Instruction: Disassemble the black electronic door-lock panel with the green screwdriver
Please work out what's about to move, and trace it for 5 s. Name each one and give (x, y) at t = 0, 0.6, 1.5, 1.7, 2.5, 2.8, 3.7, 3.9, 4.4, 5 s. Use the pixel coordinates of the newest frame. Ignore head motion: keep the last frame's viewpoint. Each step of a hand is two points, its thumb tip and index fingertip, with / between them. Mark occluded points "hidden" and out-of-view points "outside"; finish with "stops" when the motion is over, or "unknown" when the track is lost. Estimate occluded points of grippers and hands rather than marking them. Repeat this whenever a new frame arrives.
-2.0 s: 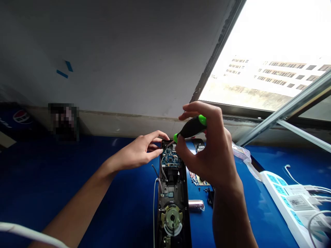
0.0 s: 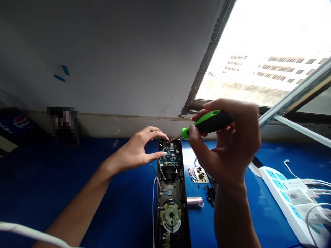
green and black screwdriver: (203, 126) (265, 145) (302, 167) (301, 165) (238, 162) (225, 158) (189, 168) (187, 177) (179, 180) (178, 179)
black door-lock panel: (172, 204) (172, 204) (172, 204) (172, 204) (171, 209) (162, 201) (161, 189) stops
left hand: (166, 154)/(168, 141) (185, 170)/(189, 170) (196, 174)/(200, 180) (199, 173)/(200, 179) (200, 204)/(182, 201) (190, 192)/(171, 189) (179, 162)/(176, 161) (177, 161)/(176, 163) (166, 165)/(163, 167) (167, 167)/(165, 172)
right hand: (191, 132)/(202, 115) (234, 145)/(233, 124) (248, 163)/(242, 145) (248, 163)/(241, 144) (214, 161)/(210, 145) (208, 159)/(202, 145) (183, 170)/(179, 164) (175, 175)/(175, 171) (173, 173)/(172, 171) (172, 172)/(171, 169)

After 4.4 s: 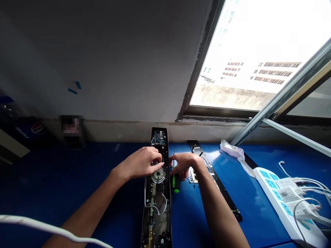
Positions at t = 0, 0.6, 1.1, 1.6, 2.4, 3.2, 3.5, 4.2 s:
green and black screwdriver: (175, 178) (173, 177) (173, 177) (173, 177) (173, 177) (171, 179) (179, 171) (190, 147)
left hand: (163, 164)/(160, 167) (163, 167)/(161, 171) (160, 165)/(160, 168) (160, 164)/(160, 167) (158, 163)/(158, 165) (161, 163)/(160, 166) (161, 163)/(161, 165) (168, 155)/(161, 136)
right hand: (170, 174)/(170, 173) (169, 172)/(168, 171) (179, 166)/(176, 159) (173, 159)/(177, 161) (179, 156)/(182, 157) (167, 173)/(168, 170) (171, 165)/(171, 163) (185, 149)/(186, 141)

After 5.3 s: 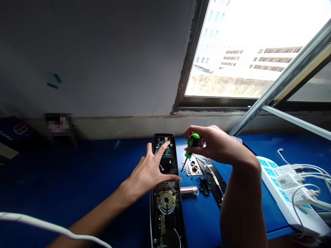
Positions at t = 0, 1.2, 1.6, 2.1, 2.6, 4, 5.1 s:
green and black screwdriver: (191, 146) (197, 139) (205, 130) (202, 126) (201, 125) (196, 117) (177, 118)
left hand: (181, 178)/(167, 142) (169, 155)/(174, 146) (175, 168)/(176, 162) (167, 159)/(169, 158) (166, 162)/(174, 153) (166, 153)/(164, 132) (171, 161)/(167, 140)
right hand: (187, 150)/(186, 141) (193, 135)/(188, 125) (202, 123)/(205, 108) (197, 119)/(203, 108) (198, 115)/(206, 108) (191, 123)/(206, 89) (173, 131)/(186, 96)

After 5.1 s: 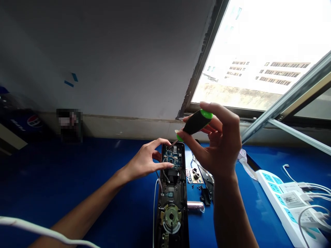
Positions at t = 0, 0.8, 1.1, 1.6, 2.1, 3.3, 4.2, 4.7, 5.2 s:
green and black screwdriver: (191, 126) (178, 131) (175, 129) (180, 134) (176, 132) (175, 132) (171, 136) (183, 130) (202, 129)
right hand: (182, 137)/(200, 106) (169, 138)/(177, 110) (179, 132)/(178, 108) (178, 135)/(179, 117) (186, 133)/(177, 113) (180, 137)/(174, 111) (169, 144)/(164, 123) (180, 138)/(183, 112) (199, 135)/(207, 108)

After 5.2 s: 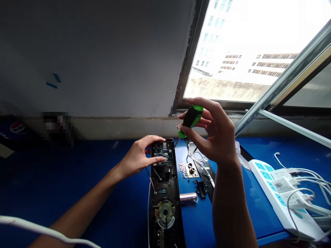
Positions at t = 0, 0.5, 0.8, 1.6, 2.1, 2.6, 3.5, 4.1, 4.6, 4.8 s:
green and black screwdriver: (188, 123) (182, 124) (188, 122) (190, 142) (189, 136) (201, 119) (195, 124) (199, 122) (192, 123) (183, 127)
left hand: (167, 159)/(166, 142) (166, 152)/(164, 137) (167, 152)/(165, 137) (178, 172)/(181, 168) (174, 166)/(178, 161) (169, 165)/(170, 157) (171, 164)/(163, 165) (173, 162)/(169, 162) (171, 163)/(170, 149) (168, 164)/(169, 148)
right hand: (187, 130)/(191, 102) (179, 129)/(179, 105) (183, 129)/(187, 103) (187, 148)/(188, 136) (185, 140)/(186, 127) (193, 118)/(208, 99) (184, 128)/(203, 101) (184, 126)/(209, 104) (184, 134)/(194, 101) (178, 136)/(178, 110)

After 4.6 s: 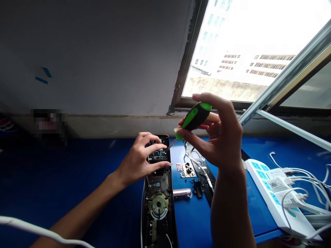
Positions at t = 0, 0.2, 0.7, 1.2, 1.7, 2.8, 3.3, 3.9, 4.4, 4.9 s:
green and black screwdriver: (190, 123) (180, 127) (175, 129) (178, 133) (181, 133) (180, 132) (177, 132) (175, 135) (177, 135) (179, 133)
right hand: (181, 134)/(191, 99) (175, 136)/(175, 109) (178, 130)/(168, 107) (183, 131)/(177, 114) (181, 130)/(178, 113) (178, 131)/(176, 114) (180, 130)/(173, 114) (172, 140)/(166, 123) (172, 142)/(170, 125) (173, 141)/(171, 125)

